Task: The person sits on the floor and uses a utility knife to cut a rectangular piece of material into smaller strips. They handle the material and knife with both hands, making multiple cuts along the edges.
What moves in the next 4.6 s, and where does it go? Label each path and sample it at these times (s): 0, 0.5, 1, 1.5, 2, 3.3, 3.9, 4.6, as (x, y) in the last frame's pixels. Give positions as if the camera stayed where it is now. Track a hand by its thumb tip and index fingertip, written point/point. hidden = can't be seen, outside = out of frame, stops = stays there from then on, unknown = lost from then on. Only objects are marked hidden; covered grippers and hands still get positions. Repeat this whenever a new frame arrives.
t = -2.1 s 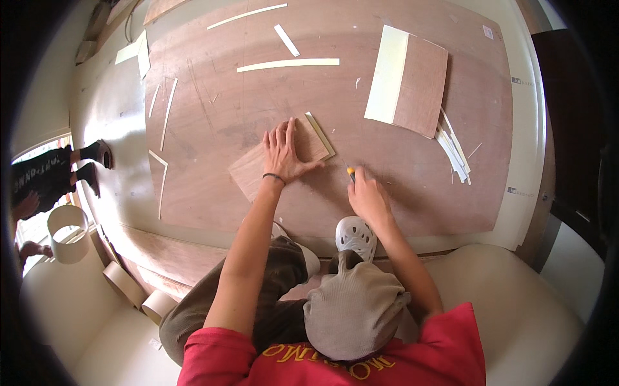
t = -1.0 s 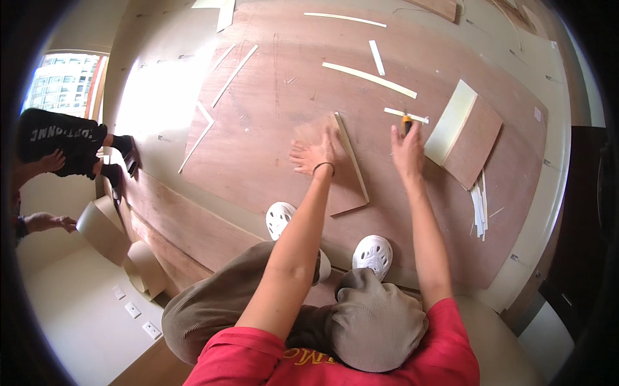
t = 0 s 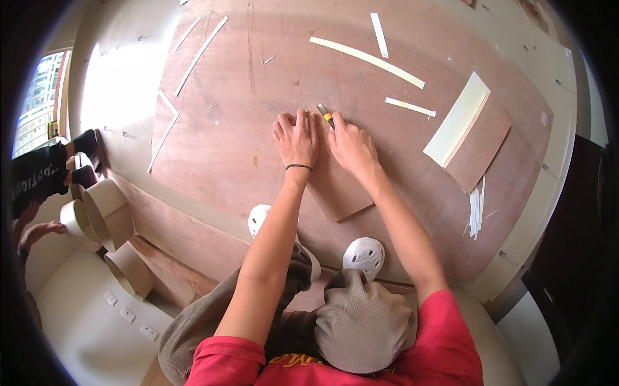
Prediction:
yellow and black utility knife: (329, 119) (328, 117) (344, 148) (380, 217) (390, 218) (340, 145) (378, 215) (385, 185)
right hand: (331, 131)/(337, 116) (330, 127)/(335, 122) (345, 156)/(351, 150) (379, 229)/(385, 221) (386, 225)/(392, 216) (340, 149)/(345, 145) (377, 222)/(383, 215) (375, 186)/(380, 183)

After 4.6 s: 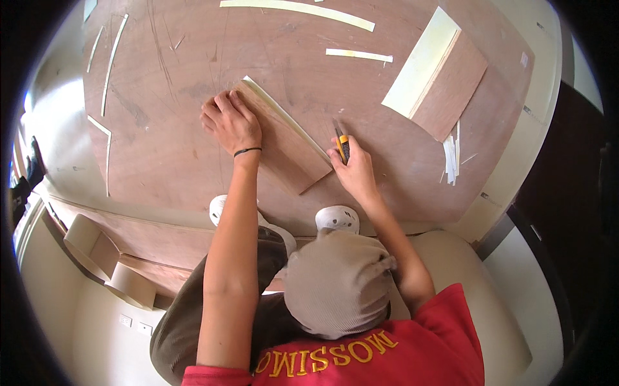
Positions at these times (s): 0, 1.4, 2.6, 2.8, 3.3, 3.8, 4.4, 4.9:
small rectangular plywood board: (277, 138) (277, 140) (275, 141) (275, 141) (281, 158) (292, 173) (290, 162) (285, 165)
yellow and black utility knife: (343, 145) (259, 91) (324, 157) (337, 161) (305, 118) (308, 128) (278, 114) (275, 115)
left hand: (234, 93)/(228, 94) (240, 94)/(235, 97) (234, 91)/(229, 94) (239, 91)/(229, 94) (253, 103)/(236, 107) (252, 115)/(253, 113) (257, 110)/(254, 109) (261, 113)/(255, 115)
right hand: (332, 149)/(338, 143) (263, 98)/(270, 93) (327, 163)/(332, 160) (334, 167)/(344, 163) (292, 130)/(296, 124) (295, 137)/(298, 135) (283, 122)/(288, 114) (286, 127)/(286, 118)

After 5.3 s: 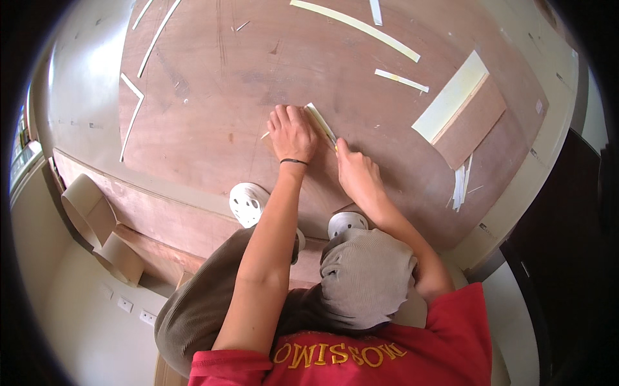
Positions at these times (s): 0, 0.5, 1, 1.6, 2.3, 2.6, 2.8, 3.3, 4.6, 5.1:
small rectangular plywood board: (317, 166) (317, 172) (314, 171) (305, 143) (309, 130) stops
yellow and black utility knife: (336, 146) (374, 165) (344, 140) (362, 121) (353, 147) (351, 146) (350, 147) (349, 146) (346, 145) (349, 150)
long white edging strip: hidden (335, 158) (329, 136) (318, 118) (325, 105) (323, 105) (323, 105) (323, 105) (331, 105) (332, 108)
left hand: (301, 112)/(296, 112) (300, 118)/(294, 108) (309, 111)/(301, 102) (331, 139)/(312, 119) (324, 111)/(314, 98) (323, 105)/(305, 84) (323, 104)/(304, 79) (322, 104)/(307, 83) (329, 89)/(323, 85) (326, 92)/(321, 88)
right hand: (343, 156)/(343, 147) (366, 169)/(375, 160) (333, 151)/(340, 146) (354, 131)/(363, 120) (355, 156)/(360, 150) (354, 156)/(358, 147) (355, 155)/(359, 147) (353, 154)/(357, 145) (352, 153)/(355, 146) (352, 155)/(355, 151)

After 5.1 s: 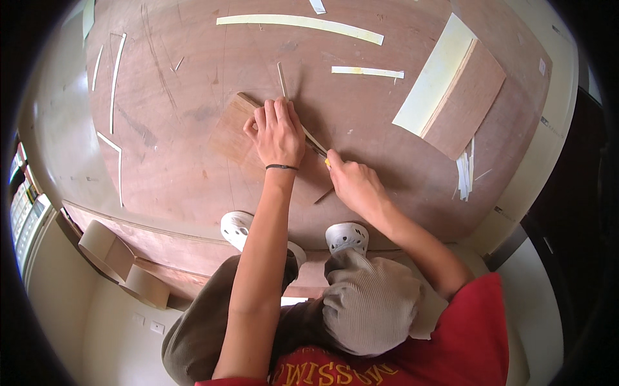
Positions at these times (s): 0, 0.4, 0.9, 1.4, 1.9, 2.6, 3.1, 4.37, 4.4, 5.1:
yellow and black utility knife: (328, 161) (335, 167) (362, 190) (331, 163) (326, 156) (329, 162) (360, 186) (326, 159) (326, 159) (321, 154)
long white edging strip: (299, 121) (300, 122) (299, 126) (297, 122) (299, 123) (297, 124) (300, 126) (284, 95) stops
left hand: (288, 105)/(282, 102) (287, 105)/(284, 105) (285, 102)/(280, 102) (286, 103)/(282, 103) (286, 103)/(281, 102) (285, 103)/(280, 103) (284, 101)/(280, 102) (265, 83)/(250, 83) (266, 82)/(250, 82) (270, 79)/(254, 79)
right hand: (332, 167)/(336, 161) (342, 174)/(345, 168) (367, 197)/(370, 192) (335, 171)/(340, 162) (330, 164)/(335, 155) (335, 168)/(339, 161) (365, 194)/(368, 189) (331, 168)/(335, 158) (331, 167)/(335, 157) (325, 163)/(330, 153)

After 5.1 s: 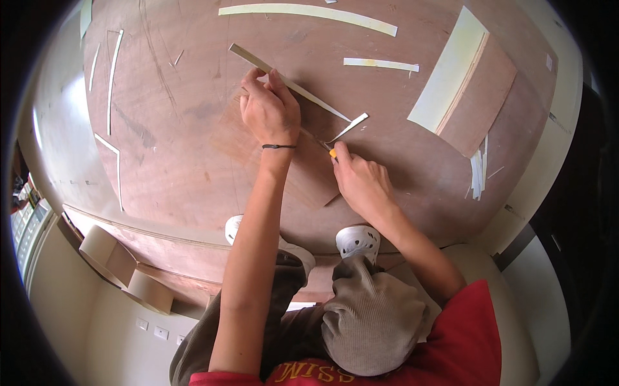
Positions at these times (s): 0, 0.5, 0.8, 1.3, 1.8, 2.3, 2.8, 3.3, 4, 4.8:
small rectangular plywood board: (285, 150) (286, 149) (286, 151) (289, 152) (288, 156) (294, 163) (289, 162) (313, 180) (318, 184) (320, 187)
yellow and black utility knife: (333, 153) (328, 152) (341, 165) (335, 153) (348, 165) (395, 150) (384, 193) (380, 155) (373, 141) (363, 155)
long white edging strip: (295, 87) (294, 87) (295, 88) (297, 84) (295, 84) (208, 0) outside stops
left hand: (278, 72)/(261, 72) (275, 71)/(260, 71) (271, 71)/(260, 70) (273, 68)/(259, 68) (267, 68)/(255, 68) (176, 12)/(193, 5) (277, 182)/(322, 139) (321, 185)/(309, 126) (348, 126)/(333, 117) (347, 124)/(333, 97)
right hand: (337, 162)/(342, 152) (339, 161)/(339, 149) (351, 173)/(353, 165) (342, 162)/(346, 154) (357, 176)/(358, 169) (386, 134)/(383, 133) (383, 185)/(388, 175) (377, 165)/(387, 155) (368, 151)/(378, 140) (363, 167)/(375, 155)

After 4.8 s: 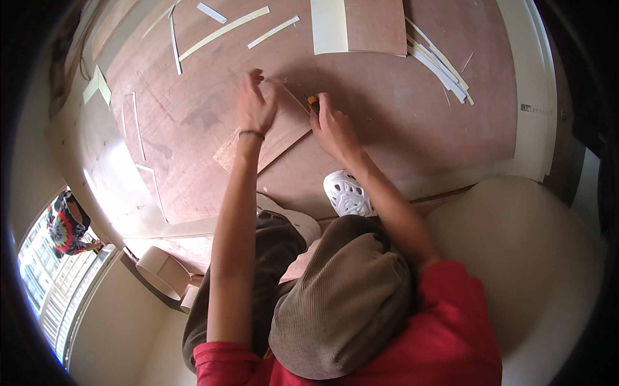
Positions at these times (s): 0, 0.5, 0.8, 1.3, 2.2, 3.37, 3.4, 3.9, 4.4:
small rectangular plywood board: (266, 130) (273, 127) (274, 126) (274, 126) (277, 165) (281, 162) (281, 162) (273, 148) (274, 134)
yellow and black utility knife: (313, 103) (307, 84) (299, 84) (301, 77) (345, 122) (351, 122) (350, 121) (357, 112) (316, 97)
left hand: (284, 84)/(268, 72) (311, 132)/(271, 87) (311, 132)/(269, 90) (311, 132)/(272, 89) (312, 126)/(303, 117) (315, 129)/(307, 121) (316, 129)/(307, 121) (313, 114)/(295, 105) (319, 131)/(283, 93)
right hand: (318, 112)/(326, 100) (311, 94)/(314, 82) (305, 91)/(308, 80) (310, 84)/(312, 74) (332, 126)/(350, 121) (337, 124)/(353, 123) (336, 124)/(352, 123) (350, 116)/(361, 106) (322, 108)/(326, 95)

